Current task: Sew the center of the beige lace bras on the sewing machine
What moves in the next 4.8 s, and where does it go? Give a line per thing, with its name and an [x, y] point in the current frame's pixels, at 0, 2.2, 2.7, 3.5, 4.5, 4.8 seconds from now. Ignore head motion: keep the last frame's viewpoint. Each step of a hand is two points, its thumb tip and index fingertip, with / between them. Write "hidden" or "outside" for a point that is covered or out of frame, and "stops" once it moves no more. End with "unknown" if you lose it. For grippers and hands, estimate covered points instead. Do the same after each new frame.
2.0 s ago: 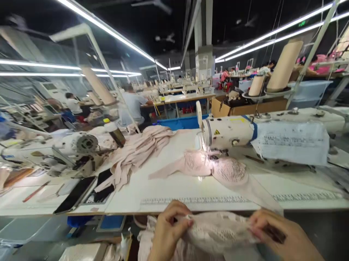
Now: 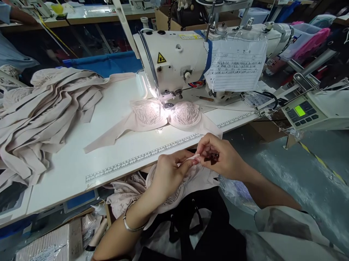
beige lace bra: [177, 185] [154, 203] [157, 195] stops
beige lace bra: [166, 117] [166, 117] [162, 116] [160, 112] [158, 110] [159, 109]
thread snips: [212, 156] [189, 173] [180, 110] [180, 115] [177, 119] [176, 114]
left hand: [198, 159]/[197, 160] [135, 205]/[138, 212] [160, 123]/[165, 121] [158, 119]/[164, 119] [152, 114]/[160, 116] [158, 116]/[162, 117]
right hand: [194, 159]/[200, 155] [182, 179]/[190, 180] [177, 112]/[178, 110] [179, 112]/[171, 112] [180, 115]/[168, 113] [176, 114]/[176, 116]

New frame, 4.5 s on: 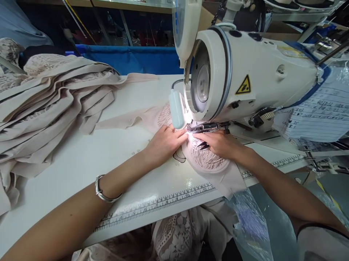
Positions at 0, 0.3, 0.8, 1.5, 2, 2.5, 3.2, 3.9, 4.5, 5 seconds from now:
beige lace bra: [188, 139] [191, 139] [191, 142] [185, 148] [184, 145] [182, 143] [182, 144] [182, 148] [185, 143] [182, 145]
left hand: [175, 137]/[184, 140] [185, 143]/[187, 144] [185, 149]/[190, 138] [192, 151]/[197, 144] [148, 175]/[143, 153] [142, 184]/[138, 166] [147, 190]/[147, 180] [169, 162]/[169, 166] [192, 151]/[195, 151] [189, 144]/[187, 146]
right hand: [208, 141]/[192, 136] [203, 140]/[203, 142] [210, 141]/[192, 138] [206, 142]/[193, 139] [209, 143]/[193, 137] [209, 142]/[193, 136] [210, 143]/[193, 136] [209, 145]/[194, 140] unknown

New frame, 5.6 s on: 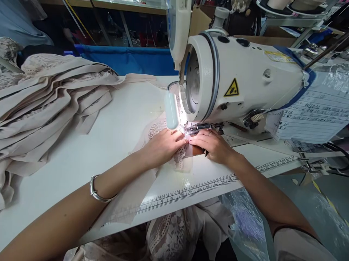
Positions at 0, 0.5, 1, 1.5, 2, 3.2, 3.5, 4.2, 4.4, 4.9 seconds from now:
beige lace bra: [177, 138] [177, 136] [177, 135] [172, 133] [165, 128] [155, 116] [153, 107] [154, 139] [142, 153] outside
thread snips: [205, 152] [205, 153] [205, 153] [207, 155] [206, 152] hidden hidden [170, 145] [167, 162] outside
left hand: [180, 143]/[185, 144] [182, 143]/[184, 142] [179, 142]/[176, 144] [184, 150]/[189, 150] [179, 142]/[187, 140] [178, 135]/[180, 129] [170, 126]/[172, 118] [127, 161]/[132, 156] [75, 153]/[87, 145] outside
right hand: [200, 142]/[189, 143] [199, 142]/[189, 143] [197, 143]/[190, 146] [197, 145]/[194, 151] [199, 141]/[191, 146] unknown

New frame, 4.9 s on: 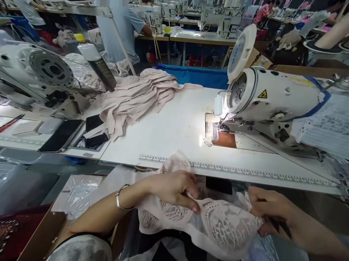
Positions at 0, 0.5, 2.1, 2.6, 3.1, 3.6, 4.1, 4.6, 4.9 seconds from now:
beige lace bra: [204, 214] [192, 225] [249, 251] [218, 215] [223, 221] [217, 212] [222, 211] [230, 220] [233, 222]
thread snips: [278, 226] [232, 225] outside [245, 220] [249, 231] [278, 213] [306, 217] [278, 218] [289, 221]
left hand: [206, 214]/[183, 204] [208, 213]/[199, 214] [227, 194]/[224, 190] [227, 206]/[229, 201] [224, 212]/[227, 213] [205, 186]/[206, 187] [212, 189]/[211, 189] [249, 211]/[245, 216] [247, 205]/[242, 210]
right hand: [255, 226]/[253, 220] [218, 224]/[235, 232] outside [232, 211]/[233, 221] [237, 223]/[245, 232] [253, 200]/[263, 209] [273, 209]/[279, 216] [250, 215]/[258, 206] [261, 214]/[265, 206]

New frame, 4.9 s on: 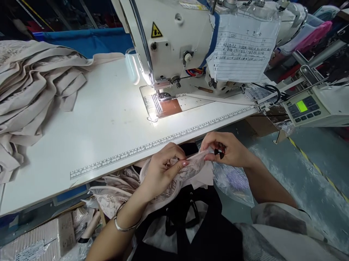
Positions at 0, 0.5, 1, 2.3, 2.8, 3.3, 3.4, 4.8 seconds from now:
thread snips: [219, 152] [216, 151] [220, 144] [220, 139] [215, 147] [215, 144] [212, 141] [208, 134]
left hand: [188, 159]/[185, 166] [189, 158]/[186, 165] [189, 158]/[185, 165] [201, 146]/[197, 150] [202, 147]/[198, 148] [202, 149]/[200, 147] [203, 152]/[200, 147] [204, 147]/[197, 149]
right hand: [201, 158]/[204, 151] [200, 156]/[204, 150] [205, 146]/[209, 149] [203, 146]/[206, 145] [194, 147]/[199, 146] [198, 145]/[202, 148] [199, 143]/[203, 147] [207, 133]/[200, 140]

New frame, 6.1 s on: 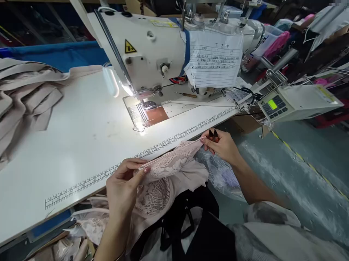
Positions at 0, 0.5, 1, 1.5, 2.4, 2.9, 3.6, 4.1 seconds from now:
beige lace bra: [166, 180] [157, 186] [160, 186] [169, 185] [169, 182] [210, 178] [138, 220] [123, 215]
thread snips: [213, 136] [226, 130] [202, 151] [203, 146] [206, 150] [192, 165] [179, 178] [132, 135]
left hand: [148, 166]/[142, 169] [150, 166]/[145, 168] [185, 157]/[186, 164] [189, 154]/[191, 157] [179, 149]/[179, 153] [192, 164]/[198, 151] [129, 215]/[127, 225] [82, 138]/[89, 133]
right hand: [198, 138]/[201, 141] [208, 136]/[210, 137] [187, 156]/[190, 160] [195, 142]/[190, 151] [191, 152]/[192, 154] unknown

